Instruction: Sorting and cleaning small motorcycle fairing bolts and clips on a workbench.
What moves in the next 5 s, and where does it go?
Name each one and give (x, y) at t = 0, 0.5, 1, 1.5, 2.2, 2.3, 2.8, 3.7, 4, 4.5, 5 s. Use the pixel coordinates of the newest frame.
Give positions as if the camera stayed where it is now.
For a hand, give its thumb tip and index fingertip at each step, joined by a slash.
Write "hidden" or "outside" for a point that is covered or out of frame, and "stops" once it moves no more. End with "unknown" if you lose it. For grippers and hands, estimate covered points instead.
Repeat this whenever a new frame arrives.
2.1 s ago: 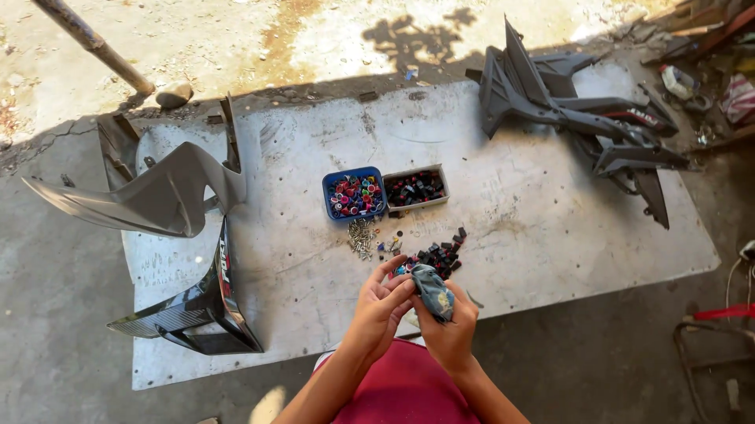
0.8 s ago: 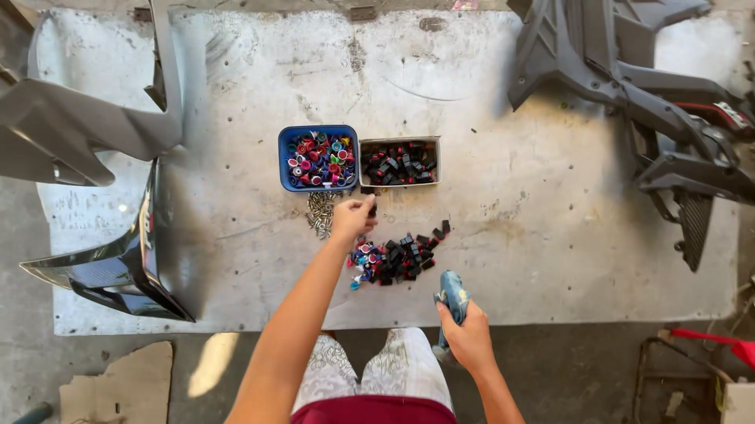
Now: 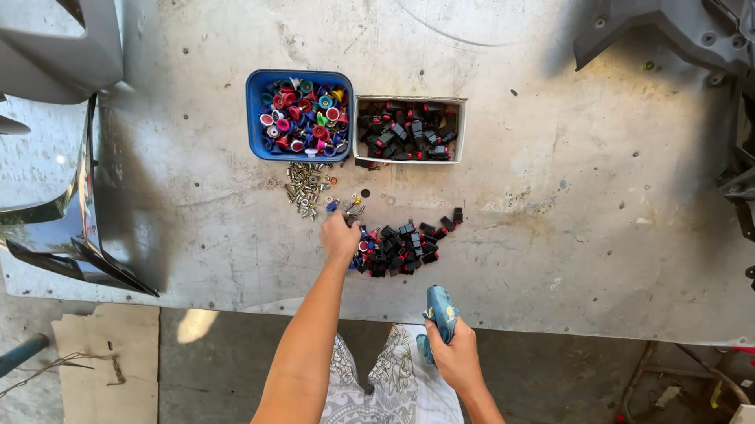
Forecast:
blue-grey patterned rag: (440, 316) (403, 324) outside outside outside outside outside outside outside outside outside
bolt with red washer: hidden (382, 287) outside outside outside outside outside outside outside outside outside
left hand: (355, 225)/(347, 221) (376, 296)/(380, 279) outside outside outside outside outside outside outside outside outside
right hand: (429, 325)/(429, 325) (387, 344)/(389, 331) outside outside outside outside outside outside outside outside outside

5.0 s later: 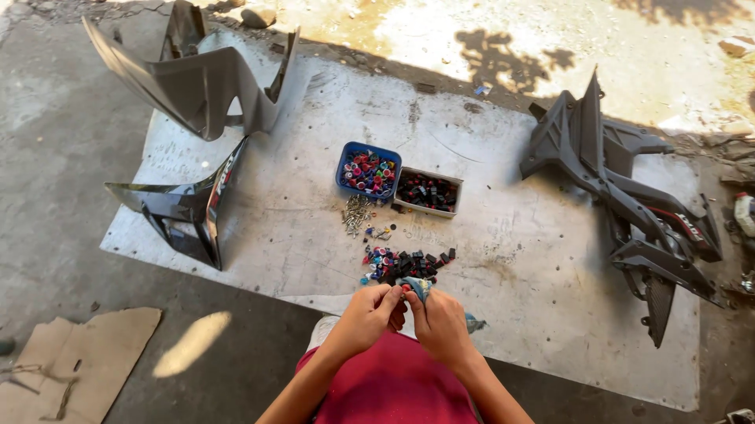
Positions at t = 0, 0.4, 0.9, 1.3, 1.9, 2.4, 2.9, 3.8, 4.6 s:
blue-grey patterned rag: (419, 290) (387, 291) (364, 280) (356, 299) (380, 295) (382, 244) (364, 253) (374, 294) (435, 306)
bolt with red washer: (403, 290) (372, 288) (348, 204) (363, 199) hidden hidden hidden hidden hidden
bolt with blue washer: (369, 232) (369, 232) (369, 232) (369, 232) (364, 222) (358, 230) (357, 233) (354, 239) (428, 285)
left hand: (400, 288)/(399, 311) (372, 288)/(370, 300) (350, 205)/(351, 206) (368, 200)/(365, 204) (364, 231)/(363, 226) (361, 239)/(362, 219) (340, 248)/(343, 204) (352, 251)/(367, 226) (424, 296)/(424, 287)
right hand: (407, 293)/(415, 308) (386, 302)/(387, 301) (355, 287)/(358, 277) (354, 297)/(359, 291) (371, 295)/(374, 293) (374, 251)/(374, 251) (351, 265)/(348, 257) (392, 275)/(383, 281) (440, 296)/(430, 306)

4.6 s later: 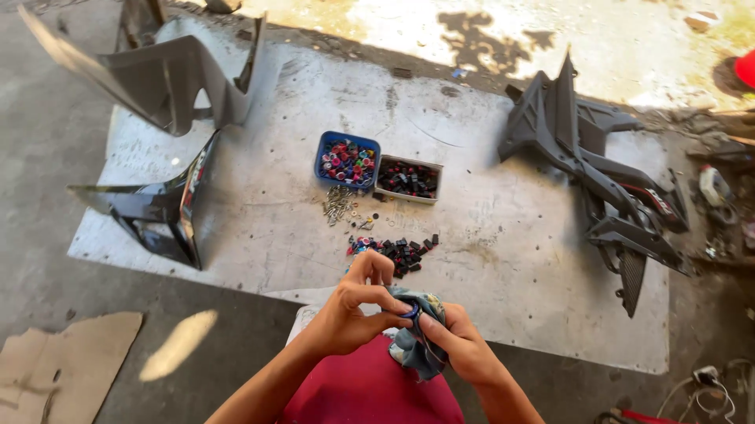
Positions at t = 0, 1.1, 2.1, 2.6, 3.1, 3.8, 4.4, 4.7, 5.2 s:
blue-grey patterned rag: (419, 329) (329, 312) (384, 356) (390, 340) (387, 340) (355, 303) (344, 334) (380, 322) (421, 315)
bolt with blue washer: (409, 312) hidden (299, 193) (342, 186) hidden hidden hidden hidden hidden
bolt with red washer: hidden hidden hidden hidden hidden (336, 274) (332, 306) (367, 289) (401, 294)
left hand: (407, 322)/(405, 315) (305, 313)/(297, 311) (303, 203)/(301, 203) (340, 195)/(337, 195) (343, 279)/(343, 266) (330, 267)/(337, 273) (333, 295)/(327, 307) (368, 279)/(355, 302) (400, 278)/(383, 309)
right hand: (423, 319)/(414, 329) (313, 319)/(315, 312) (393, 317)/(388, 329) (386, 338)/(385, 345) (382, 338)/(382, 346) (335, 305)/(337, 300) (328, 343)/(329, 314) (361, 323)/(359, 317) (411, 324)/(409, 319)

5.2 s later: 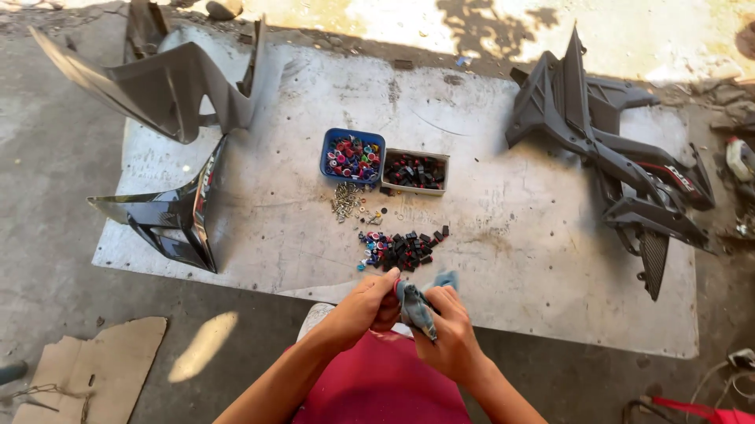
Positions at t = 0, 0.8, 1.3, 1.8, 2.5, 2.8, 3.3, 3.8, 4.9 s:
blue-grey patterned rag: (416, 306) (391, 287) (338, 292) (298, 320) (401, 326) (402, 343) (396, 358) (362, 337) (395, 281)
bolt with red washer: (396, 286) (371, 274) (307, 258) (291, 294) (363, 293) (385, 293) (318, 211) hidden hidden
left hand: (396, 271)/(379, 302) (373, 290)/(372, 265) (309, 271)/(306, 266) (285, 305)/(286, 298) (367, 305)/(373, 299) (374, 290)/(376, 286) (320, 210)/(317, 213) (371, 269)/(380, 255) (371, 281)/(371, 269)
right hand: (408, 316)/(405, 310) (373, 279)/(378, 282) (338, 293)/(329, 302) (311, 310)/(308, 295) (388, 311)/(386, 313) (400, 306)/(404, 324) (389, 359)/(387, 356) (350, 339)/(351, 337) (385, 289)/(385, 290)

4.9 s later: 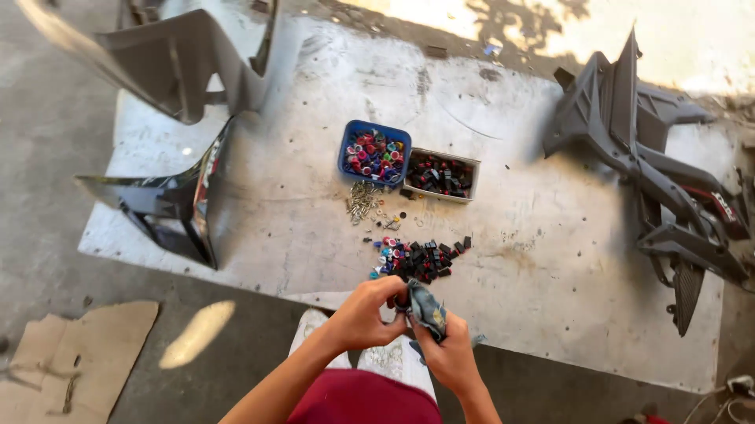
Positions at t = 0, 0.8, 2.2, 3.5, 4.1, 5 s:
blue-grey patterned rag: (426, 311) (418, 324) (444, 318) (406, 358) (357, 345) (419, 349)
bolt with blue washer: (398, 302) hidden (398, 292) hidden (309, 201) hidden
left hand: (402, 315)/(403, 302) (375, 307)/(383, 298) (392, 311)/(410, 281) (379, 340)/(385, 332) (303, 207)/(301, 202) (365, 255)/(370, 244)
right hand: (414, 320)/(413, 320) (417, 305)/(410, 310) (435, 310)/(439, 302) (402, 344)/(393, 348) (385, 305)/(374, 319) (421, 327)/(418, 342)

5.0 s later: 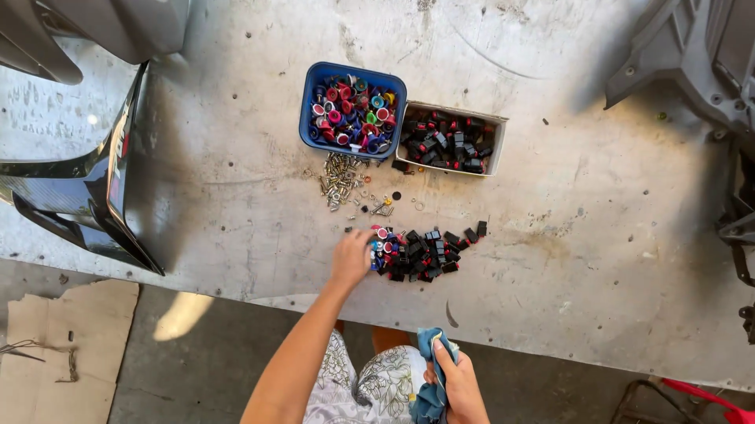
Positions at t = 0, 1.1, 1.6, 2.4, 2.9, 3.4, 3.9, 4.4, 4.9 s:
blue-grey patterned rag: (434, 371) (391, 371) (432, 370) (465, 419) outside outside outside outside outside
bolt with white-rimmed red washer: hidden hidden hidden (431, 398) (407, 421) outside outside outside outside
left hand: (368, 245)/(374, 230) (388, 231)/(394, 225) (390, 228)/(399, 223) (436, 420)/(447, 395) outside outside outside outside outside
right hand: (437, 342)/(434, 360) (397, 356)/(386, 367) (433, 364)/(420, 367) outside outside outside outside outside outside

